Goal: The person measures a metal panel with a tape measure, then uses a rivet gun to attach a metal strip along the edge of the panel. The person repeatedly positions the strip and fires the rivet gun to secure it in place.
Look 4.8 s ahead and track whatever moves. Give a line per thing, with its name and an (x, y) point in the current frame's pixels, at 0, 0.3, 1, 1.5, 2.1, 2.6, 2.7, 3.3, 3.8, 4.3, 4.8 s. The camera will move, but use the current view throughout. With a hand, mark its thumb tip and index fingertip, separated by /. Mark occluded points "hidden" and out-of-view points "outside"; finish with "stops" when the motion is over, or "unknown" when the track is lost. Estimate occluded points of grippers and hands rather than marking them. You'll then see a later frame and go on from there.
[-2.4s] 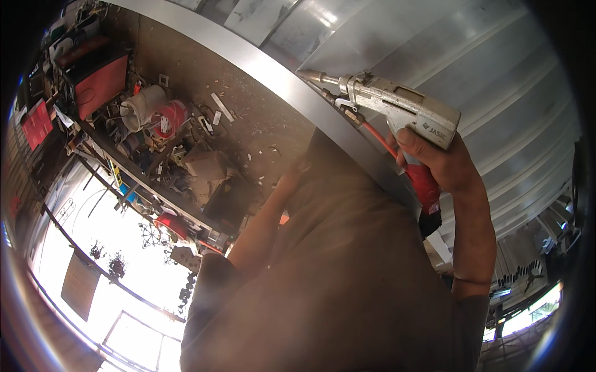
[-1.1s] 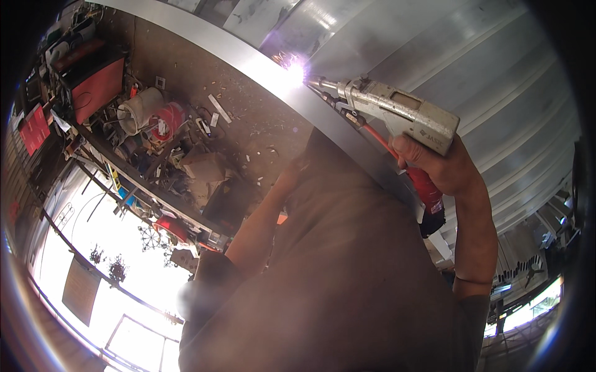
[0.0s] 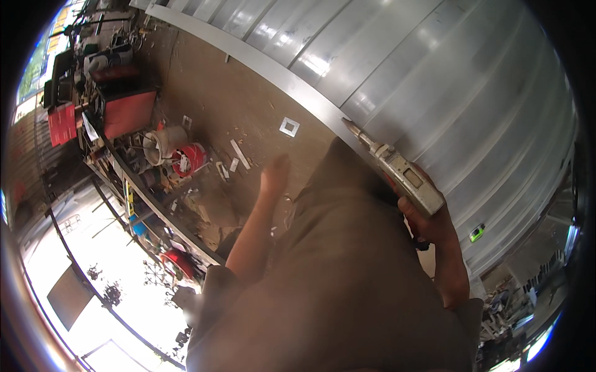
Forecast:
silver handheld laser welding gun: (402, 173) (398, 167) (356, 102) (363, 70) (374, 88) (338, 51) (335, 50) (328, 47) stops
left hand: (286, 161)/(286, 154) (273, 47)/(268, 34) (287, 24)/(296, 11) (316, 31)/outside (315, 37)/(334, 0) (314, 38)/outside unknown
right hand: (399, 202)/(406, 168) (385, 189)/(403, 154) (333, 104)/(363, 106) (358, 81)/(369, 73) (366, 97)/(374, 91) (335, 62)/(335, 65) (333, 59)/(333, 63) (325, 54)/(324, 57) (324, 53)/(322, 54) (323, 54)/(323, 58) (325, 56)/(324, 59)

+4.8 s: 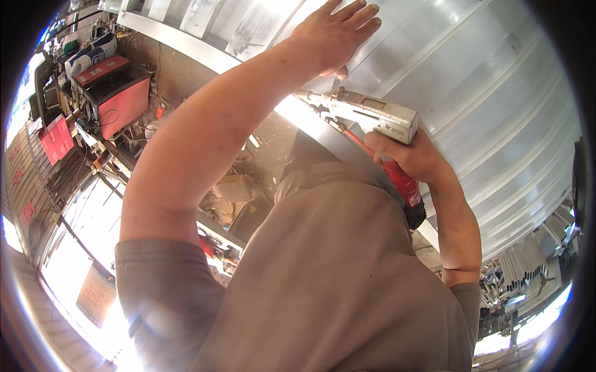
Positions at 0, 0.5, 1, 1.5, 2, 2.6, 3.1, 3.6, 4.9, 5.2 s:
silver handheld laser welding gun: (371, 113) (374, 117) (379, 122) (383, 127) (388, 132) (392, 138) (394, 142) (396, 146) (434, 187) (412, 194)
left hand: (346, 75)/(379, 19) (347, 66)/(376, 19) (349, 65)/(376, 20) (351, 62)/(373, 19) (353, 59)/(371, 20) (354, 57)/(370, 21) (355, 56)/(368, 24) (360, 47)/(372, 18) (251, 130)/(248, 123) (216, 37)/(216, 26)
right hand: (368, 137)/(362, 122) (371, 144)/(367, 129) (376, 149)/(371, 131) (380, 154)/(376, 136) (384, 159)/(380, 139) (388, 163)/(386, 146) (390, 166)/(387, 147) (394, 171)/(391, 149) (421, 211)/(423, 194) (397, 220)/(400, 198)

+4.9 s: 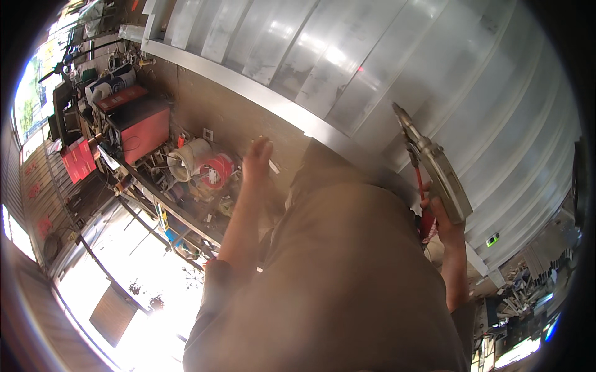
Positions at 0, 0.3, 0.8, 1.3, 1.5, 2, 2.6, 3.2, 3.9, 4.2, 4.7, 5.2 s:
silver handheld laser welding gun: (440, 173) (418, 179) (337, 110) (344, 78) (367, 73) (375, 78) (376, 76) (358, 82) (294, 54) (294, 55) (289, 55) (289, 57)
left hand: (269, 145)/(266, 140) (234, 60)/(233, 51) (258, 27)/(264, 8) (263, 71)/(242, 44) (280, 90)/(243, 68) (282, 88)/(245, 68) (239, 50)/(218, 28) (287, 48)/(299, 0) unknown
right hand: (431, 197)/(431, 182) (408, 205)/(408, 186) (309, 135)/(346, 115) (333, 95)/(350, 89) (363, 92)/(369, 88) (374, 99)/(376, 90) (373, 101)/(377, 90) (358, 102)/(367, 89) (289, 66)/(294, 69) (289, 67)/(294, 69) (284, 67)/(288, 72) (283, 70)/(286, 70)

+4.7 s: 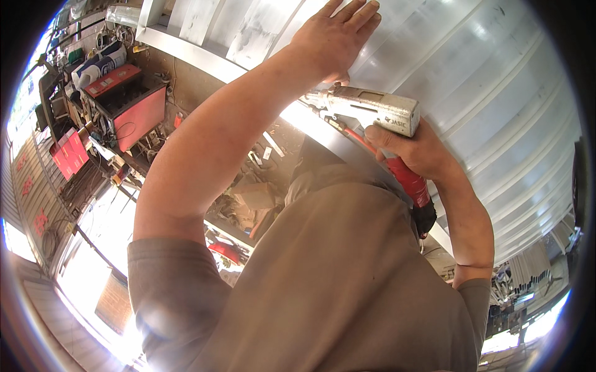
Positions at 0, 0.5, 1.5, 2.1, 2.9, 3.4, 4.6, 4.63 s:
silver handheld laser welding gun: (371, 106) (369, 107) (376, 113) (381, 117) (389, 126) (394, 131) (419, 146) (422, 148)
left hand: (348, 76)/(378, 15) (345, 73)/(375, 17) (353, 71)/(379, 12) (353, 55)/(380, 17) (356, 40)/(374, 14) (359, 44)/(382, 11) (360, 57)/(382, 7) (360, 43)/outside
right hand: (369, 129)/(363, 123) (366, 131)/(358, 117) (372, 138)/(370, 131) (380, 143)/(373, 131) (388, 153)/(381, 130) (393, 160)/(389, 136) (420, 171)/(416, 149) (423, 173)/(419, 151)

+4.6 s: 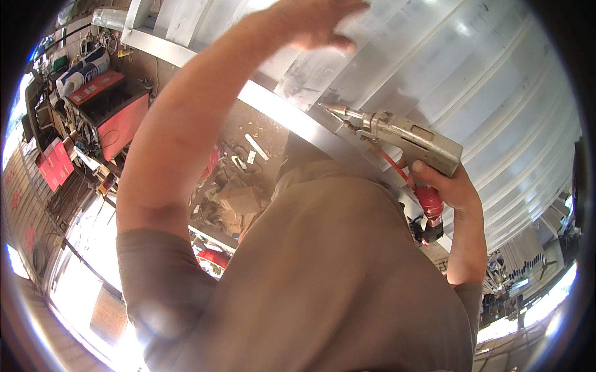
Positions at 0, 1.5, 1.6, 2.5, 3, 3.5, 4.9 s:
silver handheld laser welding gun: (411, 139) (327, 77) (320, 66) (325, 44) (308, 47) stops
left hand: (347, 41)/outside outside (274, 5)/outside outside outside (267, 9)/outside (261, 10)/outside
right hand: (413, 163)/(407, 143) (314, 93)/(334, 85) (313, 79)/(325, 81) (321, 61)/(325, 62) (302, 64)/(308, 66) (303, 63)/(308, 61) (304, 71)/(306, 58)

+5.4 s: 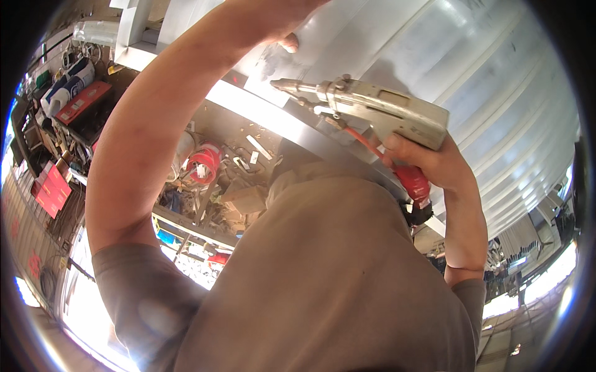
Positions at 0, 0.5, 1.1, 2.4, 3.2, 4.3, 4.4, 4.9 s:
silver handheld laser welding gun: (384, 108) (343, 94) (338, 97) (339, 98) (342, 100) (353, 108) (354, 108) (359, 113)
left hand: (295, 40)/outside (296, 46)/outside (293, 46)/outside (323, 16)/outside unknown
right hand: (387, 139)/(380, 110) (346, 120)/(340, 108) (342, 123)/(335, 106) (341, 128)/(336, 108) (344, 130)/(340, 113) (354, 140)/(348, 118) (356, 141)/(350, 119) (360, 144)/(354, 123)

